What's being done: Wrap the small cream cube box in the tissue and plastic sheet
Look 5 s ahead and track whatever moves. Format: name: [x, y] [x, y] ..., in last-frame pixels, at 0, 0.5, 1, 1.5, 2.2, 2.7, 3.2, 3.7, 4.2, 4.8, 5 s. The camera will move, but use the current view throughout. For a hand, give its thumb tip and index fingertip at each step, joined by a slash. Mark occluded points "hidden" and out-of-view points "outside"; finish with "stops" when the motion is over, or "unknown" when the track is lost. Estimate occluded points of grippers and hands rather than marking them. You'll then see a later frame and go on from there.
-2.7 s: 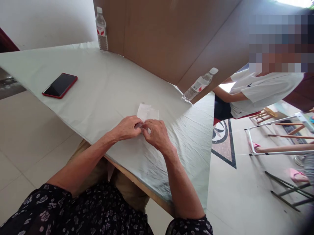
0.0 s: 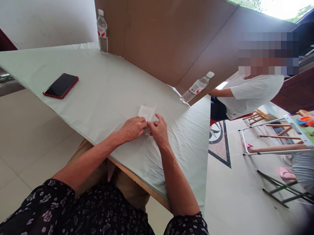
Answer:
thin white tissue sheet: [147, 117] [146, 116] [146, 115] [146, 118] [146, 117] [145, 118] [147, 117] [143, 125] [142, 129] [145, 127] [145, 127]
left hand: [141, 127]/[144, 129] [141, 128]/[146, 127] [142, 124]/[143, 125] [141, 126]/[146, 120] [141, 126]/[148, 122] [141, 126]/[148, 123] [140, 126]/[144, 118] [140, 126]/[144, 118] [138, 132]/[145, 121] [143, 130]/[145, 126] [143, 126]/[141, 129]
right hand: [148, 121]/[154, 113] [148, 126]/[149, 115] [146, 129]/[148, 116] [153, 119]/[155, 110] [150, 115]/[151, 110] [144, 111]/[147, 111] [147, 108]/[149, 109] [146, 129]/[144, 128] [145, 135]/[140, 131] [145, 132]/[147, 125] [142, 134]/[147, 122]

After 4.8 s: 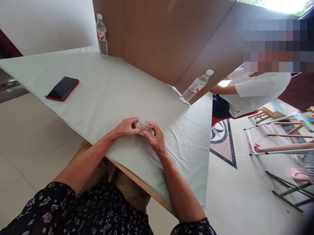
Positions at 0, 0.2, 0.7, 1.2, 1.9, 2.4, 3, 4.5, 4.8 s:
left hand: [141, 129]/[143, 126] [141, 126]/[140, 129] [140, 128]/[145, 123] [140, 128]/[145, 123] [139, 125]/[141, 121] [141, 127]/[143, 124] [142, 128]/[143, 127] [139, 123]/[141, 127] [139, 121]/[141, 124]
right hand: [143, 131]/[145, 124] [140, 134]/[146, 121] [142, 129]/[142, 124] [148, 123]/[145, 126] [142, 129]/[142, 124] [144, 124]/[142, 124] [146, 123]/[144, 124] [138, 135]/[145, 120] [139, 133]/[143, 121]

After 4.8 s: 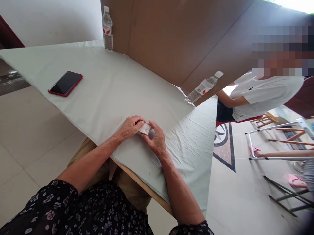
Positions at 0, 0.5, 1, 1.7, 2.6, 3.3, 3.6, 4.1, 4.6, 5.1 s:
left hand: [143, 122]/[145, 124] [137, 116]/[141, 115] [138, 120]/[141, 118] [134, 119]/[139, 118] [140, 122]/[143, 122] [144, 129]/[145, 121] [144, 131]/[146, 117] [145, 130]/[148, 121] [144, 125]/[143, 127] [140, 120]/[138, 124]
right hand: [142, 134]/[147, 121] [143, 134]/[151, 120] [142, 134]/[149, 120] [145, 133]/[151, 121] [147, 129]/[148, 124] [152, 123]/[149, 123] [155, 117]/[153, 118] [157, 116]/[155, 117] [159, 115]/[157, 116] [155, 121]/[153, 121]

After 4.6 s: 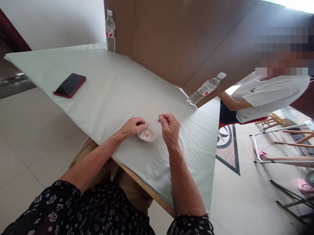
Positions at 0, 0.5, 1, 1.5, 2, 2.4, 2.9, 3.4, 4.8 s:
small cream cube box: [146, 135] [145, 136] [144, 139] [143, 141] [143, 139] [148, 135] [148, 135] [147, 134] [146, 134]
thin white tissue sheet: [148, 132] [147, 129] [145, 129] [143, 131] [146, 128] [151, 125] [149, 127] [148, 126] [148, 133]
left hand: [146, 126]/[145, 128] [142, 121]/[140, 125] [141, 118]/[139, 122] [142, 118]/[140, 121] [140, 117]/[138, 120] [137, 120]/[137, 111] [139, 126]/[139, 125] [130, 118]/[132, 112] [131, 140]/[134, 136]
right hand: [161, 116]/[159, 117] [157, 122]/[155, 122] [151, 127]/[150, 131] [142, 130]/[145, 132] [157, 124]/[155, 129] [163, 124]/[160, 126] [163, 123]/[165, 121] [164, 125]/[166, 121] [159, 129]/[158, 128]

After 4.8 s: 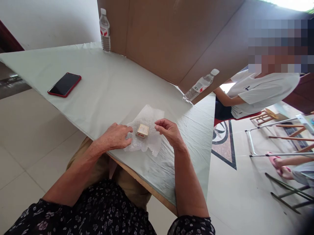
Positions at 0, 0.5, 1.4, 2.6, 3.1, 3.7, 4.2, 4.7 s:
small cream cube box: [143, 131] [143, 131] [162, 122] [176, 127] [176, 127] [174, 126] [142, 124] [140, 124]
thin white tissue sheet: [145, 131] [143, 127] [142, 126] stops
left hand: [129, 138]/[132, 134] [132, 144]/[138, 134] [137, 136]/[138, 125] [133, 140]/[133, 119] [134, 132]/[133, 119] [133, 136]/[133, 119] stops
right hand: [155, 126]/[155, 124] [144, 137]/[143, 125] [162, 125]/[162, 119] [143, 131]/[148, 121] [143, 131]/[149, 122] [169, 125]/[173, 120] [142, 130]/[144, 118] [143, 130]/[144, 118]

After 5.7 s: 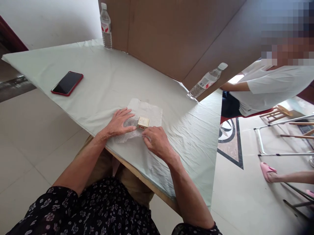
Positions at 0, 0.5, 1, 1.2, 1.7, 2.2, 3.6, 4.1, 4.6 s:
small cream cube box: [143, 123] [143, 123] [142, 127] [142, 128] [141, 128] [137, 126] [140, 127] [145, 127] [145, 128]
thin white tissue sheet: [143, 122] [144, 116] [145, 118] [145, 118] [145, 118] [145, 117] [149, 118] [151, 123] [151, 122]
left hand: [135, 127]/[134, 115] [141, 121]/[138, 117] [140, 122]/[136, 122] [140, 123]/[136, 123] [140, 123]/[137, 123] [132, 120]/[133, 116] [136, 125]/[140, 126] [139, 127]/[142, 125] [139, 127]/[143, 123]
right hand: [145, 136]/[142, 138] [148, 121]/[149, 124] [147, 124]/[147, 125] [147, 123]/[148, 126] [145, 127]/[144, 127] [140, 130]/[137, 126] [140, 132]/[139, 126] [160, 125]/[160, 125] [154, 131]/[161, 121]

